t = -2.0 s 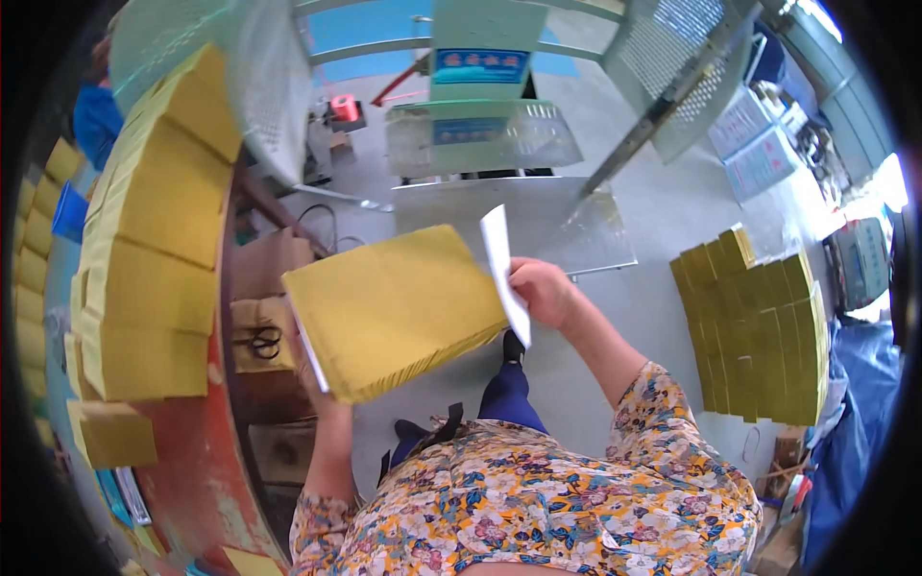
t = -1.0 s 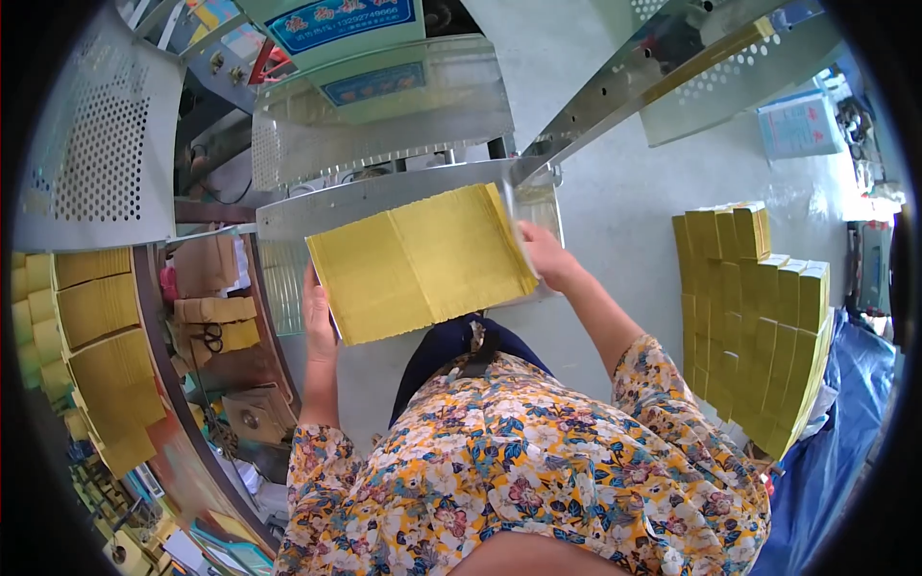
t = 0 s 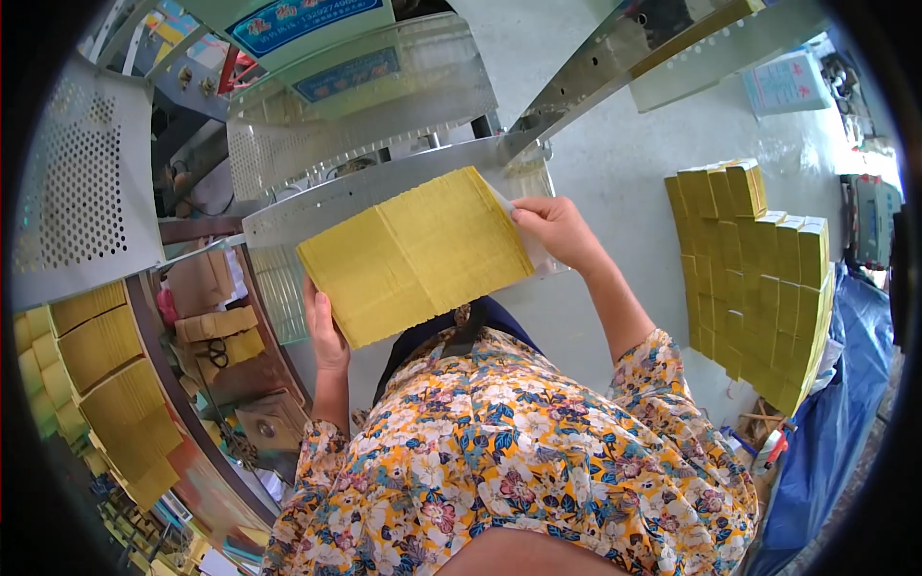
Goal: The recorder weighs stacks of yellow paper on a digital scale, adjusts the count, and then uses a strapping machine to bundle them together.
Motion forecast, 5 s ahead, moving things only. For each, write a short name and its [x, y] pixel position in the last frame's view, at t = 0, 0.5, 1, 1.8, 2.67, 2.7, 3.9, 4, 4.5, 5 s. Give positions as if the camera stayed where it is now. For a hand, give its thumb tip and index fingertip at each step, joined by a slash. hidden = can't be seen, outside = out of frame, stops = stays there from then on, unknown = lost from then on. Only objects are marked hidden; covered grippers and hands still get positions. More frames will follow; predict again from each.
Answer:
stack of yellow paper: [415, 256] [411, 257] [420, 259] [414, 224] [406, 144] [406, 144] [411, 136] [409, 134] [389, 242] [406, 241]
white paper sheet: [516, 223] [504, 219] hidden hidden hidden hidden hidden hidden [457, 190] [479, 208]
left hand: [320, 294]/[319, 264] [320, 292]/[323, 264] [328, 292]/[326, 263] [319, 247]/[341, 224] [334, 163]/[338, 141] [335, 164]/[339, 142] [348, 143]/[364, 131] [345, 144]/[359, 128] [340, 278]/[334, 269] [342, 289]/[346, 281]
right hand: [517, 218]/[506, 211] [508, 226]/[499, 216] [515, 216]/[499, 209] [503, 190]/[483, 179] [496, 118]/[472, 125] [495, 119]/[471, 126] [469, 128]/[468, 112] [469, 129]/[466, 109] [450, 224]/[454, 189] [483, 205]/[461, 203]

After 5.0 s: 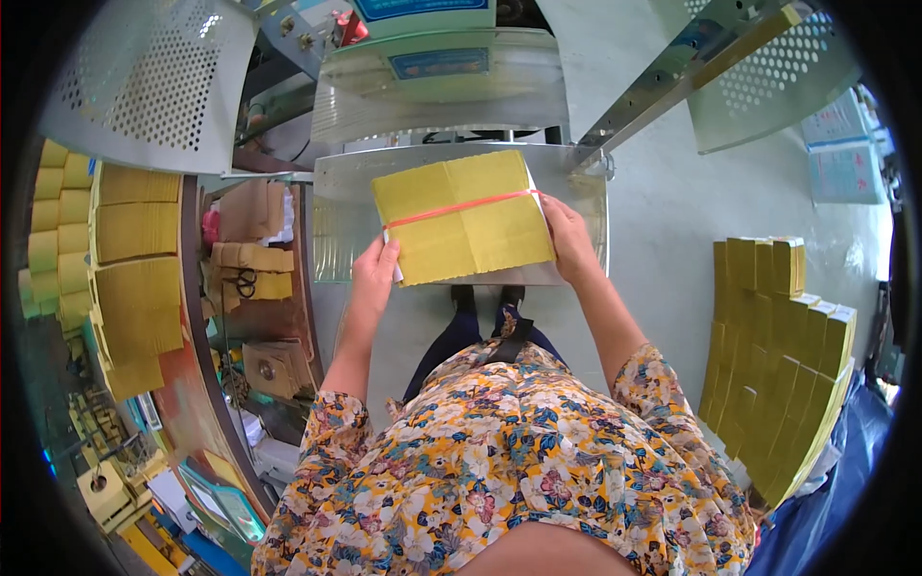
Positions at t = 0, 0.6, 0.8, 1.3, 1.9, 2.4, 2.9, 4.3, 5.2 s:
white paper sheet: [539, 202] [545, 195] [544, 195] hidden hidden [553, 225] hidden hidden [538, 216]
left hand: [393, 242]/[398, 239] [389, 252]/[400, 250] [386, 254]/[406, 243] [364, 183]/[398, 182] [400, 221]/[386, 186] [342, 186]/[365, 161] [410, 198]/[399, 157] [388, 209]/[403, 197] [519, 298]/[545, 277]
right hand: [543, 200]/[523, 196] [554, 198]/[544, 201] [554, 194]/[544, 197] [542, 169]/[525, 157] [528, 209]/[545, 173] [595, 226]/[590, 203] [566, 226]/[553, 203] [551, 229]/[550, 219] [544, 227]/[544, 222]

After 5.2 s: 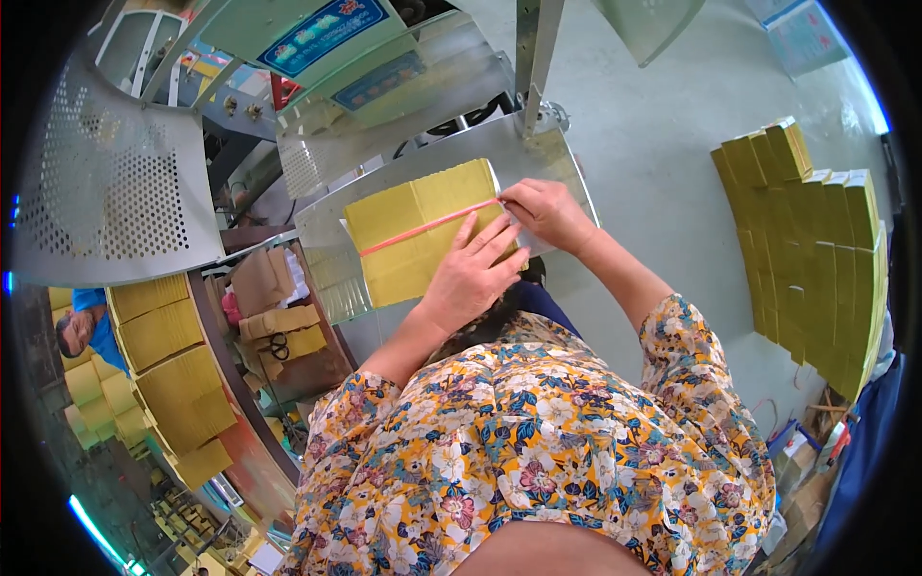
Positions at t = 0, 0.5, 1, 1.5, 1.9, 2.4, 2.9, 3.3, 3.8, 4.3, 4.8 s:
stack of yellow paper: [425, 230] [426, 231] [437, 234] [430, 201] [449, 195] [467, 179] [500, 218] [664, 264] [785, 259] [817, 162] [819, 114]
white paper sheet: [498, 194] [500, 194] [515, 215] hidden hidden hidden hidden hidden hidden hidden hidden
left hand: [512, 279]/[526, 251] [511, 279]/[524, 252] [407, 258]/[380, 218] [343, 258]/[360, 228] [418, 254]/[364, 210] [321, 226]/[325, 198] [418, 230]/[424, 211] [618, 207]/[610, 196] [792, 244]/[771, 216] [807, 126]/[786, 121] [814, 93]/[791, 82]
right hand: [510, 202]/[508, 198] [517, 216]/[517, 210] [537, 204]/[533, 194] [529, 174]/[505, 166] [531, 170]/[525, 143] [600, 155]/[583, 134] [592, 218]/[570, 199] [704, 295]/[689, 283] [786, 296]/[770, 285] [829, 212]/[816, 199] [827, 143]/[816, 139]

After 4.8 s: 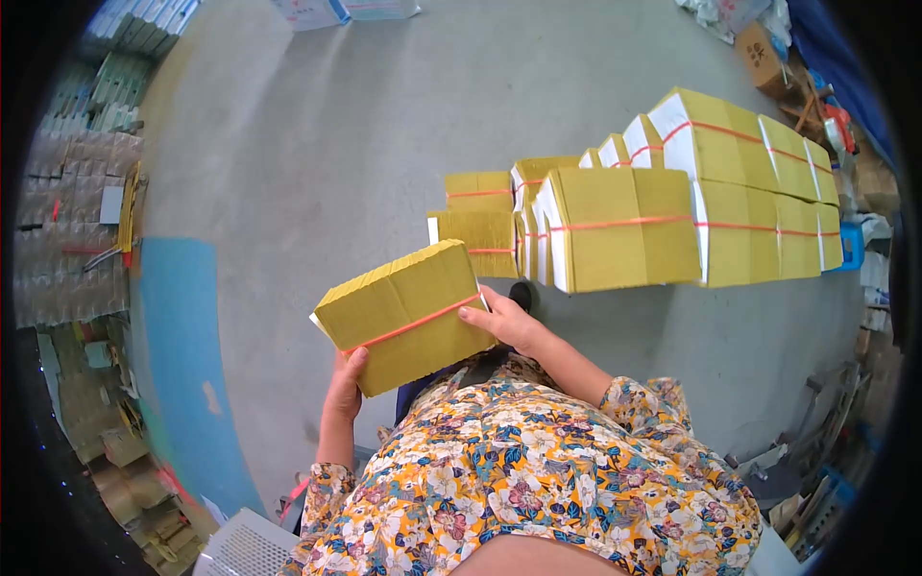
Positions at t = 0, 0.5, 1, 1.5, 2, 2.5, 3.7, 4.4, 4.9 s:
stack of yellow paper: [406, 315] [328, 187] [393, 138] [434, 176] [463, 197] [469, 191] hidden hidden hidden
left hand: [365, 350]/[359, 326] [286, 193]/[297, 188] [380, 107]/[406, 96] [451, 165]/[473, 167] [478, 194]/[503, 196] [470, 166]/[501, 174] [558, 483]/[572, 476] outside outside
right hand: [461, 313]/[457, 292] [361, 206]/[378, 201] [390, 176]/[399, 174] [401, 183]/[406, 184] [435, 194]/[438, 197] [440, 184]/[436, 181] [513, 511]/[524, 494] outside outside

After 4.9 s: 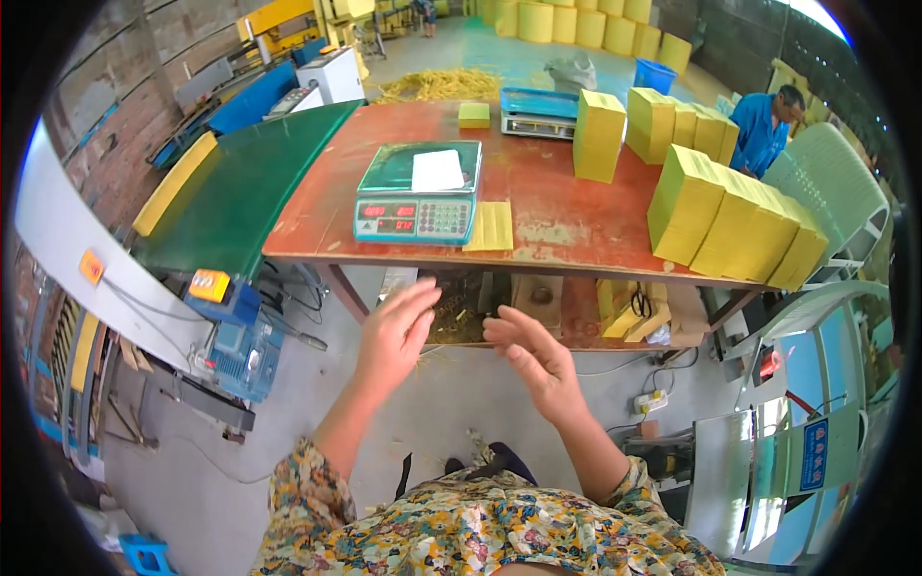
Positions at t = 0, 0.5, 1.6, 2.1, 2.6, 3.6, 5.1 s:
white paper sheet: [438, 170] [438, 170] [428, 175] [424, 178] [370, 136] [423, 197] [423, 207]
white paper sheet: hidden hidden hidden [422, 149] [422, 149] [435, 150] [441, 158]
left hand: [429, 316]/[435, 296] [431, 210]/[434, 192] [409, 185]/[405, 189] [417, 173]/[420, 174] [356, 137]/[357, 126] [417, 180]/[422, 175] [422, 193]/[416, 193]
right hand: [508, 352]/[503, 312] [461, 204]/[465, 174] [448, 164]/[459, 152] [441, 172]/[444, 174] [456, 184]/[471, 169] [462, 180]/[469, 181] [481, 179]/[481, 180]

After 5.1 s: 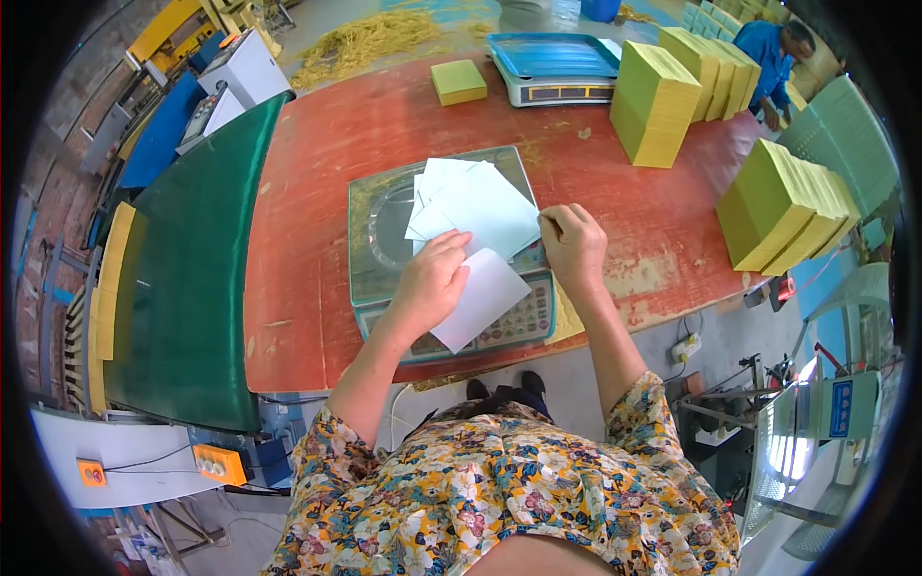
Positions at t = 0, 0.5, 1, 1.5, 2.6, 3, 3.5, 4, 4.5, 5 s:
stack of yellow paper: [759, 209] [759, 209] [759, 209] [759, 209] [759, 209] [759, 209] [755, 227] [765, 267] [746, 374] [769, 472]
white paper sheet: [480, 298] [478, 302] [468, 278] [731, 239] [759, 167] [760, 168] [755, 188] [760, 222] hidden hidden
white paper sheet: [488, 210] [497, 210] [563, 183] [738, 302] [776, 291] [770, 296] [761, 308] [770, 324] [795, 443] [769, 514]
left hand: [465, 268]/[455, 270] [470, 270]/[466, 267] [433, 247]/[443, 234] [715, 207]/[715, 160] [753, 143]/[751, 143] [753, 145]/[754, 138] [770, 171]/[756, 159] [773, 210]/[766, 193] [751, 332]/[752, 325] [784, 446]/[793, 433]
right hand: [547, 219]/[548, 221] [535, 221]/[549, 219] [585, 228]/[582, 230] [727, 330]/[724, 325] [768, 315]/[765, 312] [761, 319]/[759, 315] [751, 304]/[746, 296] [759, 323]/[754, 320] [782, 459]/[781, 455] [757, 527]/[759, 524]

